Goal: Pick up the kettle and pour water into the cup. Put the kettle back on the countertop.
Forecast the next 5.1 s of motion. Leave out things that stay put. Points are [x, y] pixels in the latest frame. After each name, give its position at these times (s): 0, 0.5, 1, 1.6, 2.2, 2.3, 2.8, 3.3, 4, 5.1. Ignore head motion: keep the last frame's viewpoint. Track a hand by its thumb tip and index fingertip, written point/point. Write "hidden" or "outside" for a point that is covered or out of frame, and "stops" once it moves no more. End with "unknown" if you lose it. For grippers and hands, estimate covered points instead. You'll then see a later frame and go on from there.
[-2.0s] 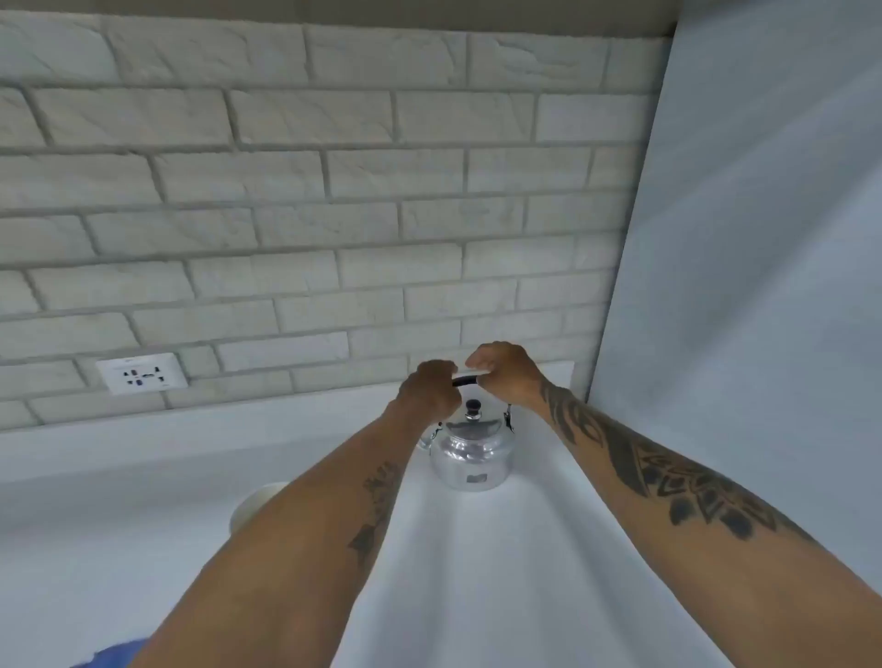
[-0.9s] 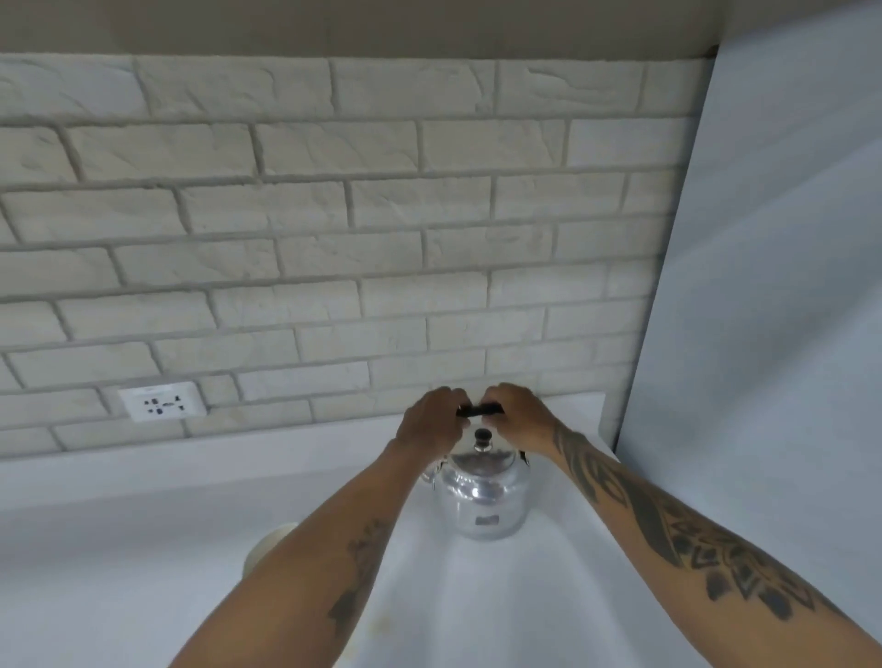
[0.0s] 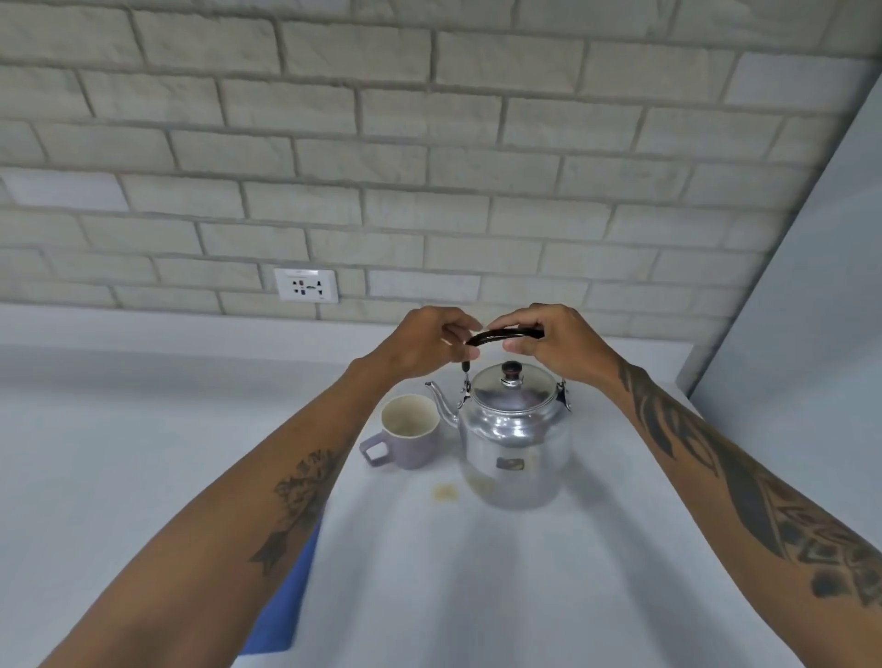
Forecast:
silver kettle with black handle: [513, 434] [509, 426] [515, 414] [525, 405] [529, 404] [529, 404] [533, 405] [532, 403] [521, 428] [551, 416]
left hand: [474, 354]/[476, 332] [376, 436]/[365, 425] [370, 442]/[364, 448] [369, 442]/[369, 446] [373, 442]/[369, 446] [371, 442]/[370, 446] [372, 442]/[369, 445] [373, 441]/[369, 446] [360, 442]/[366, 449] [544, 341]/[542, 331]
right hand: [505, 344]/[490, 325] [480, 344]/[464, 329] [461, 339]/[445, 330] [460, 337]/[445, 328] [457, 335]/[443, 328] [458, 335]/[444, 328] [454, 337]/[444, 330] [456, 332]/[444, 328] [487, 351]/[473, 341] [563, 341]/[556, 327]

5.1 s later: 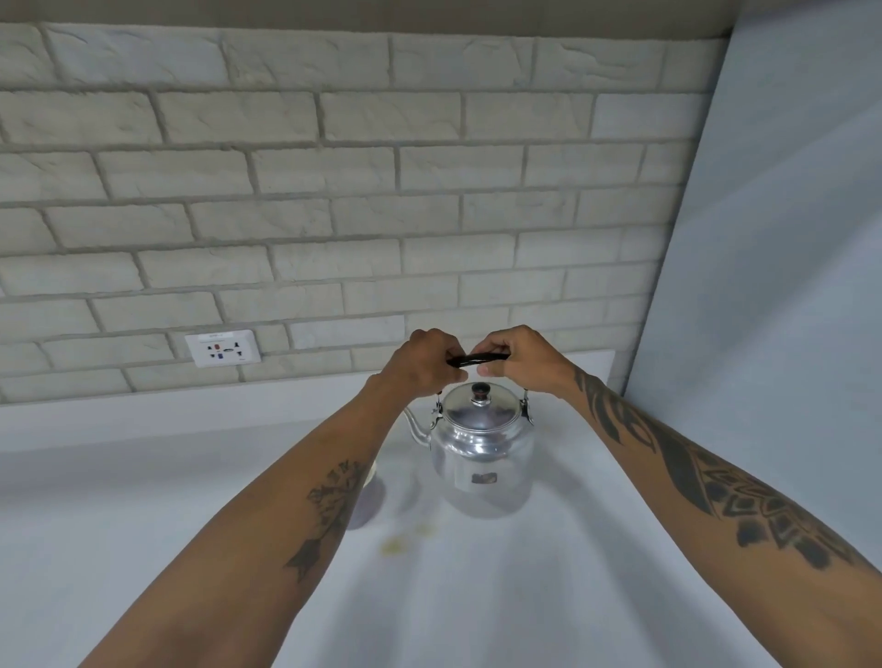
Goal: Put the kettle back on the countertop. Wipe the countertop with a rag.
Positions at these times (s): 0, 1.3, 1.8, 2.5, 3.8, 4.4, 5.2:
silver kettle with black handle: [482, 449] [509, 424] stops
folded blue rag: outside outside outside outside outside outside [335, 626]
left hand: [463, 376]/[461, 365] [499, 368]/[499, 367] [493, 367]/[493, 370] [483, 358]/[474, 336] outside outside [294, 666]/outside
right hand: [481, 373]/[473, 360] [520, 367]/[509, 361] [524, 364]/[509, 364] [500, 356]/[488, 329] [217, 643]/[233, 600] [233, 630]/[257, 591] [357, 569]/[353, 556]

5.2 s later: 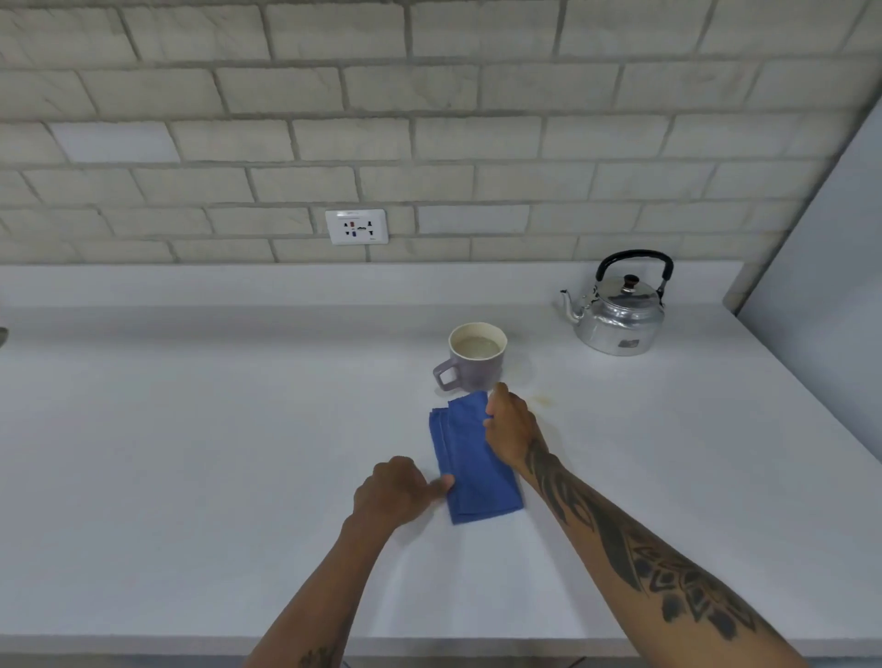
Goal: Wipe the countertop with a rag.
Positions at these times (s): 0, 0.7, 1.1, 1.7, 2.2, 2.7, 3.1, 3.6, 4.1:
folded blue rag: [475, 457] [541, 427] [526, 427] [538, 421] [576, 391] [508, 448] [497, 458] [410, 458] [362, 464]
left hand: [453, 475]/[417, 492] [398, 442]/[391, 415] [395, 441]/[389, 413] [397, 440]/[390, 415] [400, 439]/[392, 414] [411, 436]/[400, 424] [543, 448]/[516, 423] [451, 462]/[430, 417] [411, 462]/[378, 423]
right hand: [495, 417]/[492, 406] [529, 412]/[539, 394] [515, 414]/[519, 393] [526, 411]/[532, 385] [559, 383]/[572, 360] [490, 440]/[502, 412] [558, 438]/[548, 403] [562, 453]/[543, 428] [565, 456]/[544, 434]

